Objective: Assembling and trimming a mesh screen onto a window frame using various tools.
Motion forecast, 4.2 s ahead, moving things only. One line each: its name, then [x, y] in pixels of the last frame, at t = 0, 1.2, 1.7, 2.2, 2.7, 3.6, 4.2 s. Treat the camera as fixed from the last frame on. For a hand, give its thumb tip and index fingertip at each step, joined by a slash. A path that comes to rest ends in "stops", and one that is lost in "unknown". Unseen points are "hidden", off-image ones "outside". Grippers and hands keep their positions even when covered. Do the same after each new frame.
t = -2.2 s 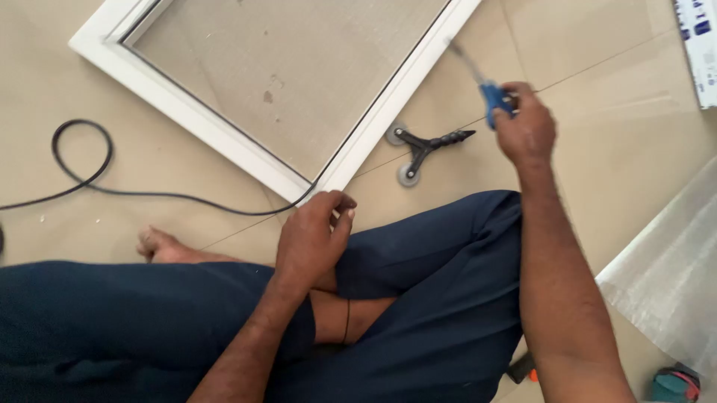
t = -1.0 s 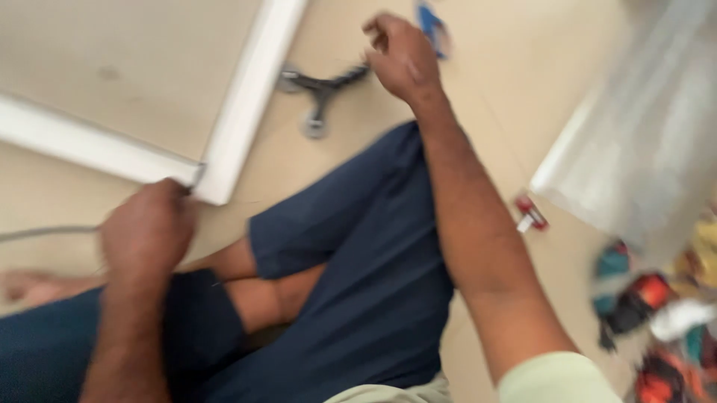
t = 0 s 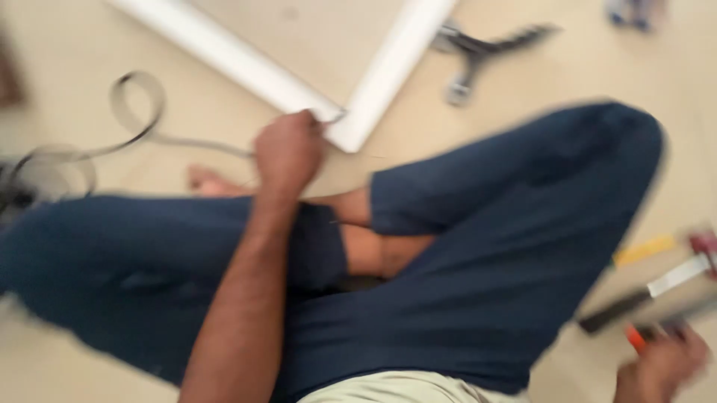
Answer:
black and orange utility knife: [667, 322] [335, 90] [319, 102] [313, 96] [307, 94] outside [603, 209]
green and yellow screwdriver: [644, 251] [644, 251] [644, 251] [644, 251] [644, 251] [644, 251] [631, 258]
black rubber spline cord: [146, 132] [55, 113] [54, 111] [117, 119] [101, 117] outside hidden
left hand: [316, 124]/[309, 129] [266, 97]/[260, 109] [260, 108]/[262, 113] [262, 105]/[265, 107] [261, 99]/[260, 96] [335, 135]/[329, 122] [350, 110]/[346, 98]
right hand: [668, 325]/[664, 310] [311, 109]/[311, 83] [305, 126]/[285, 84] [303, 123]/[279, 81] [304, 125]/[278, 83] outside [591, 275]/[612, 277]

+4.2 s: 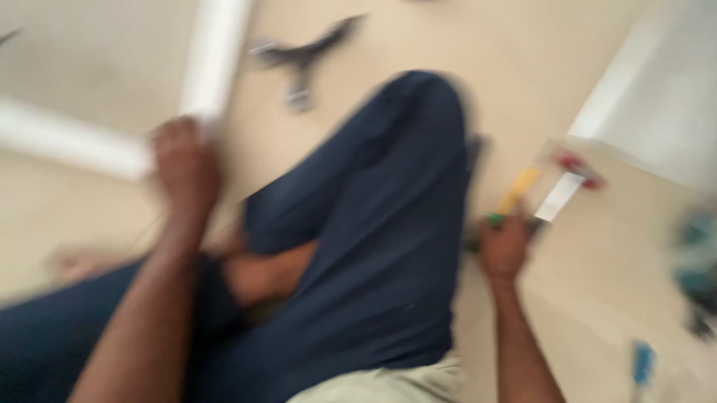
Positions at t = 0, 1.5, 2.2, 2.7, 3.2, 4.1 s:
green and yellow screwdriver: [512, 197] [70, 184] [45, 187] [9, 195] [19, 224] [37, 212]
left hand: [204, 147]/[194, 137] [163, 124]/[186, 143] [145, 120]/[179, 141] [117, 118]/[156, 136] [149, 123]/[169, 134] [151, 121]/[181, 139]
right hand: [484, 223]/[502, 218] [186, 160]/[153, 149] [170, 157]/[136, 152] [127, 180]/[103, 165] [156, 187]/[131, 166] [147, 181]/[130, 164]

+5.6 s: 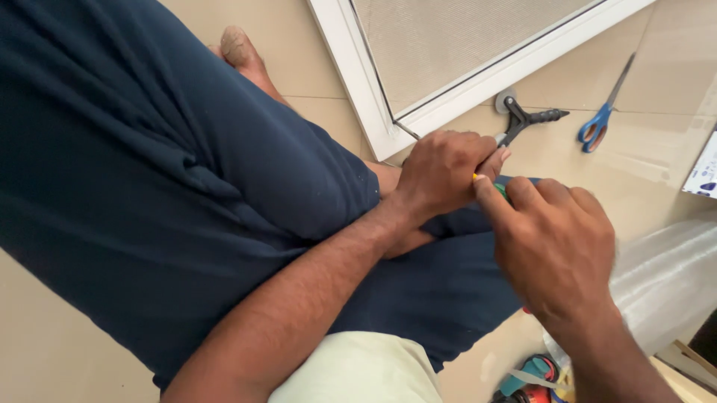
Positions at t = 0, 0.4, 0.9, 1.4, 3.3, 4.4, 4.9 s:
black and orange utility knife: hidden hidden hidden hidden hidden [487, 284] [470, 276]
green and yellow screwdriver: [476, 177] [489, 172] [486, 173] [487, 174] hidden [532, 302] [532, 302]
white window frame with mesh screen: [454, 47] [454, 47] [454, 47] [454, 47] [454, 47] outside outside
right hand: [507, 213]/[482, 182] [522, 216]/[497, 182] [519, 205]/[494, 176] [516, 201]/[492, 173] [569, 292]/[602, 299] [478, 288]/[497, 294] [457, 279]/[473, 279]

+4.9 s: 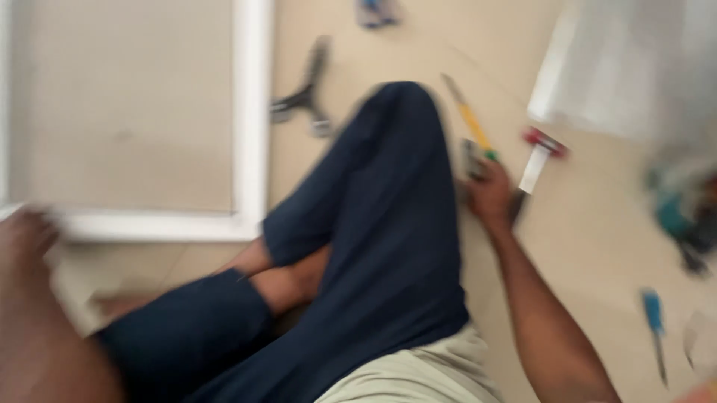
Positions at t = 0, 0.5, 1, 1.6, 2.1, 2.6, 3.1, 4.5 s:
black and orange utility knife: [473, 162] [387, 127] [41, 199] [16, 199] outside outside outside [32, 203]
white window frame with mesh screen: [129, 112] [132, 77] [102, 115] stops
left hand: [138, 165]/[136, 170] outside outside outside outside outside outside outside
right hand: [467, 181]/[480, 160] [351, 98]/[350, 74] [51, 207]/[59, 194] [9, 200]/[36, 202] [2, 219]/outside outside [3, 222]/outside [51, 204]/[28, 186]

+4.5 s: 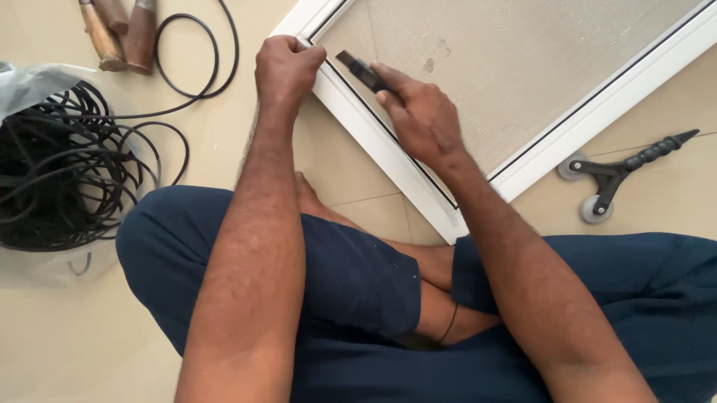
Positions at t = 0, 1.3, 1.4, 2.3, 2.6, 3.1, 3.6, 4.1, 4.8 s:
black and orange utility knife: [367, 76] [385, 120] [395, 112] [388, 120] [392, 131] [464, 139] [428, 152] [418, 150] [451, 203]
left hand: [318, 53]/[310, 65] [302, 43]/[304, 61] [307, 40]/[311, 62] [346, 86]/[341, 93] [338, 83]/[337, 88] [383, 111]/[362, 117] [386, 121]/[377, 136] [383, 121]/[377, 136] [364, 105]/[368, 120]
right hand: [383, 94]/[379, 61] [409, 136]/[395, 108] [414, 134]/[403, 101] [403, 137]/[396, 108] [413, 147]/[400, 121] [468, 154]/[469, 118] [440, 168]/[434, 139] [431, 168]/[427, 139] [471, 221]/[460, 192]

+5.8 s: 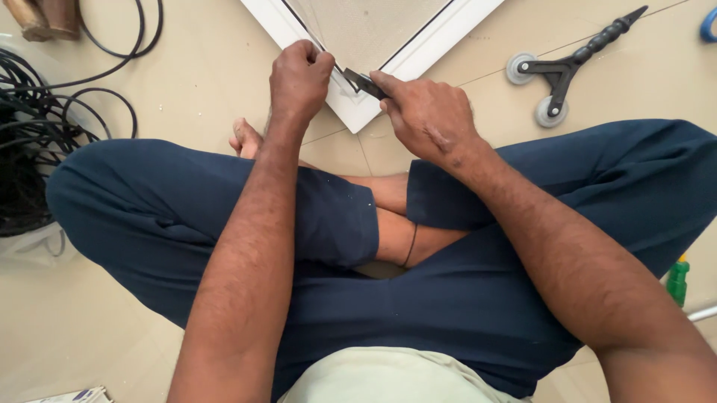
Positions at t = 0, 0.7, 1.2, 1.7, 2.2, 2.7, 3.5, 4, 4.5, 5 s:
black and orange utility knife: [369, 86] [386, 83] [395, 53] outside outside outside outside [694, 71] [663, 94] [683, 16]
white window frame with mesh screen: [364, 34] [364, 34] [364, 34] [364, 34] outside outside outside outside outside outside
left hand: [324, 55]/[317, 69] [312, 51]/[311, 69] [330, 87]/[325, 96] [311, 40]/[297, 50] outside outside [354, 138]/[347, 142] [319, 28]/[305, 34] [332, 32]/[320, 41] [321, 36]/[312, 49]
right hand: [384, 103]/[377, 74] [396, 101]/[385, 79] [404, 75]/[402, 36] outside outside outside outside outside/[702, 47] [688, 75]/[669, 65] [706, 5]/outside

